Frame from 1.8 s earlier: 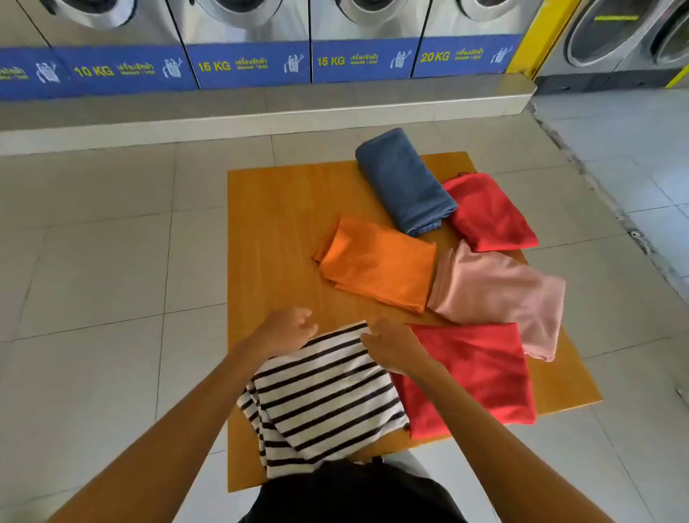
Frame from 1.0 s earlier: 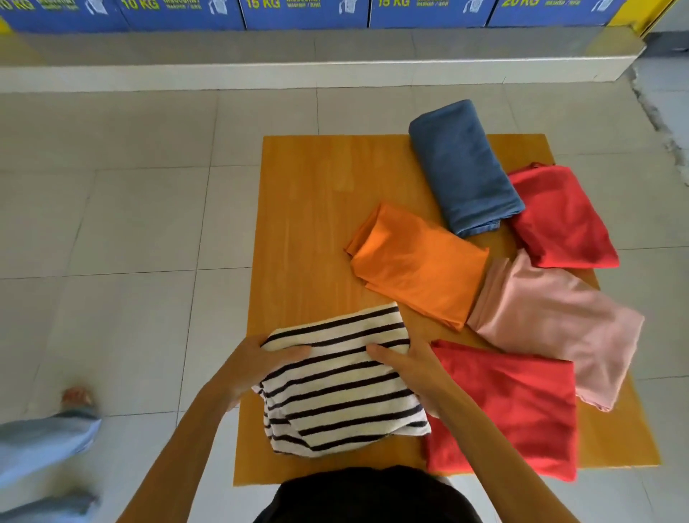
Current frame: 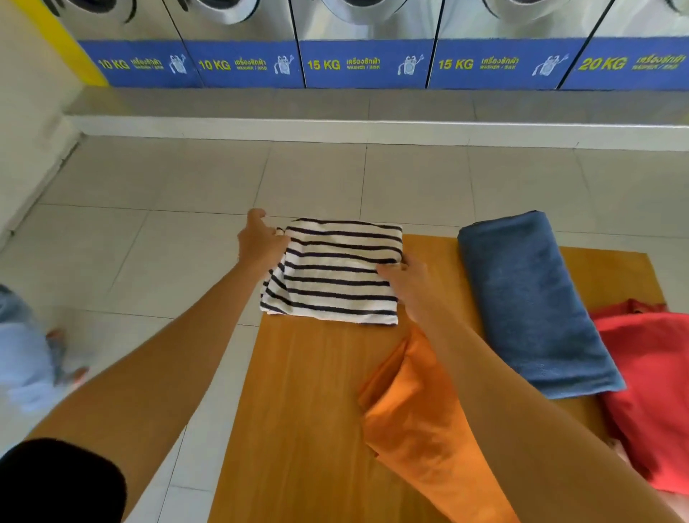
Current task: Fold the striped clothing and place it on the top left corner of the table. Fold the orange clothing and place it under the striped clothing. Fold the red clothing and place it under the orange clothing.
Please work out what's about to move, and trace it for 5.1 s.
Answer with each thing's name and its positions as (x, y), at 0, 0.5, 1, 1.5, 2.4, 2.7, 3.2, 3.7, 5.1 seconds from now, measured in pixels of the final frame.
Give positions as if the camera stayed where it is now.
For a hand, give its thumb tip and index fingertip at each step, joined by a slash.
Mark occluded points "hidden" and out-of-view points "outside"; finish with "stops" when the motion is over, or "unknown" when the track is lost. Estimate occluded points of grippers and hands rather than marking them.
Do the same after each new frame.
orange garment: (425, 431) (425, 431) (464, 441) (342, 432) (313, 375) stops
left hand: (291, 234)/(267, 212) (290, 270)/(275, 243) (430, 403)/(393, 392) (294, 399)/(275, 395) (281, 441)/(268, 415) outside outside outside outside/(328, 504)
right hand: (377, 264)/(388, 253) (395, 272)/(402, 270) (523, 503)/(541, 512) (407, 408)/(405, 415) (459, 519)/(457, 508) outside outside outside outside

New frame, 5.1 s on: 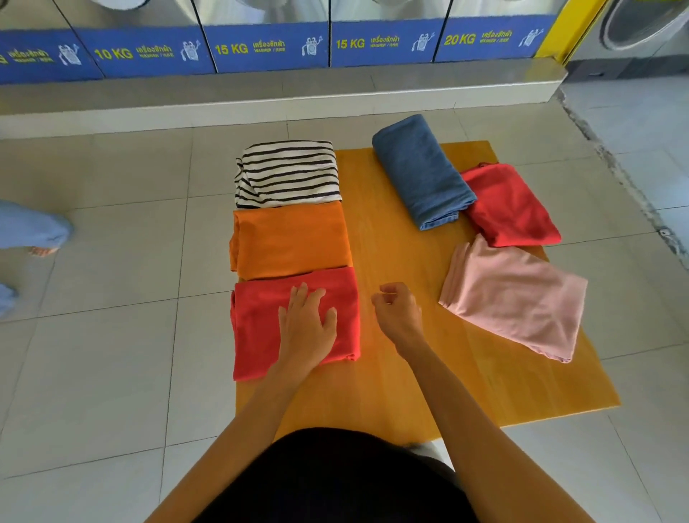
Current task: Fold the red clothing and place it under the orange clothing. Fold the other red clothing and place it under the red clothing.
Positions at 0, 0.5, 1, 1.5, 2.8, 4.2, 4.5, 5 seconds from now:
red garment: (510, 206) (510, 206) (515, 202) (527, 189) (311, 425) (301, 424) (302, 422) (312, 426)
left hand: (331, 306)/(323, 288) (456, 273)/(455, 263) (496, 248)/(501, 245) (473, 264)/(482, 266) (274, 409)/(266, 399) (225, 381)/(245, 399) (232, 395)/(234, 395) (249, 384)/(244, 394)
right hand: (377, 294)/(381, 288) (517, 257)/(520, 254) (533, 214)/(528, 228) (542, 190)/(523, 200) (347, 409)/(342, 402) (344, 381)/(345, 384) (348, 380)/(350, 387) (343, 369)/(361, 381)

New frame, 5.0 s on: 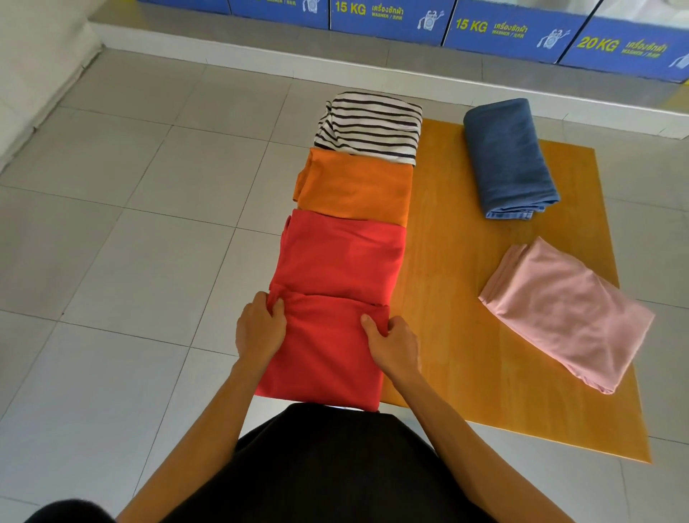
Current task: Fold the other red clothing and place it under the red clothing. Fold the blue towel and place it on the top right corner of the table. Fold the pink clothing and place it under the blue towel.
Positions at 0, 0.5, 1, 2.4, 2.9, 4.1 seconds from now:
blue towel: (508, 159) (508, 159) (508, 159) (501, 156) (493, 146) (488, 136)
left hand: (280, 296)/(272, 306) (284, 288)/(268, 291) (331, 271)/(312, 250) (493, 129)/(474, 120) (460, 114)/(442, 100) (546, 265)/(526, 276)
right hand: (366, 314)/(379, 333) (371, 311)/(383, 331) (412, 301)/(411, 310) (529, 173)/(539, 177) (533, 145)/(545, 149) (603, 295)/(594, 318)

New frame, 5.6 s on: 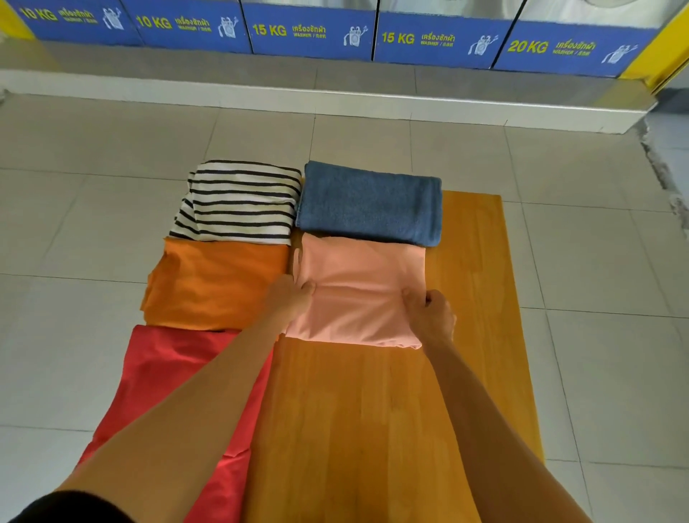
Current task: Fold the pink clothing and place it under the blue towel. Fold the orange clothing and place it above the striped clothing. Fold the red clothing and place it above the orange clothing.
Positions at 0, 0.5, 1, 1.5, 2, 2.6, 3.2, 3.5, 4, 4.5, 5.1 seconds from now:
orange garment: (215, 284) (215, 284) (223, 286) (219, 289) (219, 286) (163, 217) (236, 190) (237, 191) (227, 191) (226, 213) (226, 213)
red garment: (178, 372) (178, 372) (178, 372) (178, 372) (178, 372) (178, 372) (178, 372) (178, 372) (178, 372) (184, 377) (196, 363)
left hand: (312, 279)/(296, 285) (274, 288)/(273, 282) (160, 274)/(156, 277) (170, 262)/(167, 288) (151, 255)/(167, 268) (132, 218)/(156, 226) (194, 164)/(191, 176) (184, 164)/(186, 171) (145, 195)/(140, 187) (143, 359)/(134, 358) (157, 338)/(146, 351)
right hand: (411, 290)/(415, 305) (415, 299)/(429, 298) (247, 282)/(285, 262) (239, 264)/(266, 266) (240, 257)/(258, 255) (149, 171)/(160, 172) (279, 176)/(282, 183) (286, 181)/(297, 174) (281, 197)/(294, 190) (242, 358)/(262, 386) (230, 344)/(243, 342)

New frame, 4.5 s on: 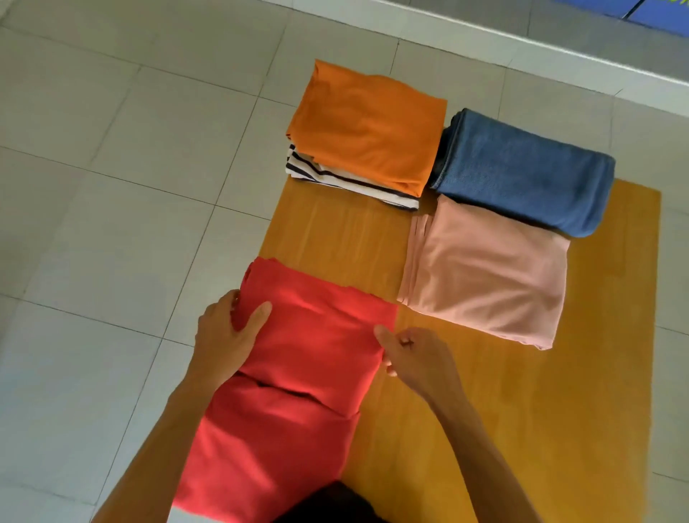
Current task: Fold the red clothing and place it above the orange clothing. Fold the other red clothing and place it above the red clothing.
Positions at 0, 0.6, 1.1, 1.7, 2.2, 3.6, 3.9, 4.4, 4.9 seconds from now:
red garment: (314, 332) (334, 319) (343, 277) (373, 94) (376, 88) (378, 141) stops
red garment: (264, 448) (264, 448) (264, 448) hidden hidden (263, 449) (260, 475) (312, 492) (334, 376)
left hand: (268, 303)/(245, 295) (286, 285)/(261, 291) (275, 233)/(296, 252) (320, 30)/(322, 63) (311, 17)/(321, 51) (239, 393)/(216, 378) (229, 427)/(197, 430) (266, 448)/(265, 430) (273, 308)/(287, 320)
right hand: (376, 324)/(386, 355) (368, 308)/(370, 305) (382, 257)/(379, 242) (433, 90)/(432, 99) (441, 93)/(440, 98) (393, 425)/(391, 435) (334, 460)/(337, 462) (366, 445)/(356, 438) (411, 330)/(394, 323)

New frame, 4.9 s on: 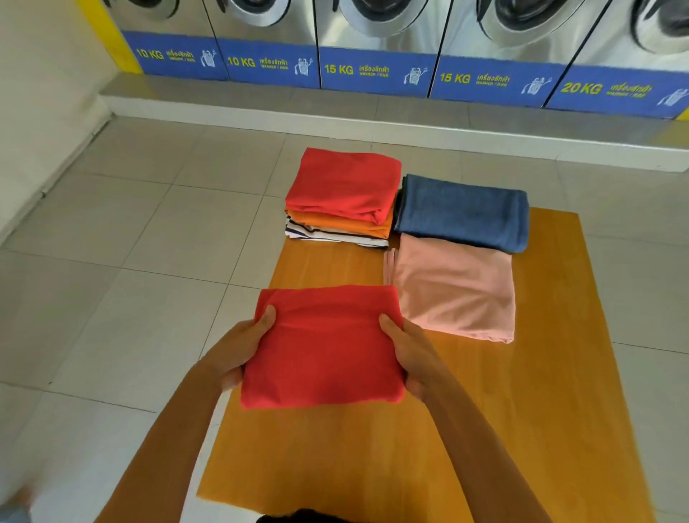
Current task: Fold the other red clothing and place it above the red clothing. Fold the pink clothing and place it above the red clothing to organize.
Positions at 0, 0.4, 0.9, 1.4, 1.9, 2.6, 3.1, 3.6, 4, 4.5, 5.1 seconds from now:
red garment: (323, 346) (331, 151) (336, 158) (337, 157) (328, 174) stops
pink garment: (452, 287) (452, 287) (452, 287) (452, 287) (452, 287) (390, 346) (346, 207) (343, 164) (341, 150) stops
left hand: (277, 306)/(288, 324) (296, 122)/(303, 153) (316, 143)/(314, 164) (299, 150)/(285, 157) (341, 244)/(340, 249) (353, 309)/(337, 324) (290, 175)/(296, 193) (302, 150)/(303, 171) (302, 137)/(304, 154) (308, 122)/(309, 112) (335, 155)/(329, 135)
right hand: (381, 314)/(370, 316) (391, 147)/(383, 157) (386, 164)/(385, 176) (391, 175)/(388, 180) (452, 265)/(500, 271) (426, 330)/(432, 349) (401, 178)/(394, 194) (381, 152)/(386, 172) (386, 143)/(389, 156) (379, 134)/(386, 119) (390, 162)/(403, 152)

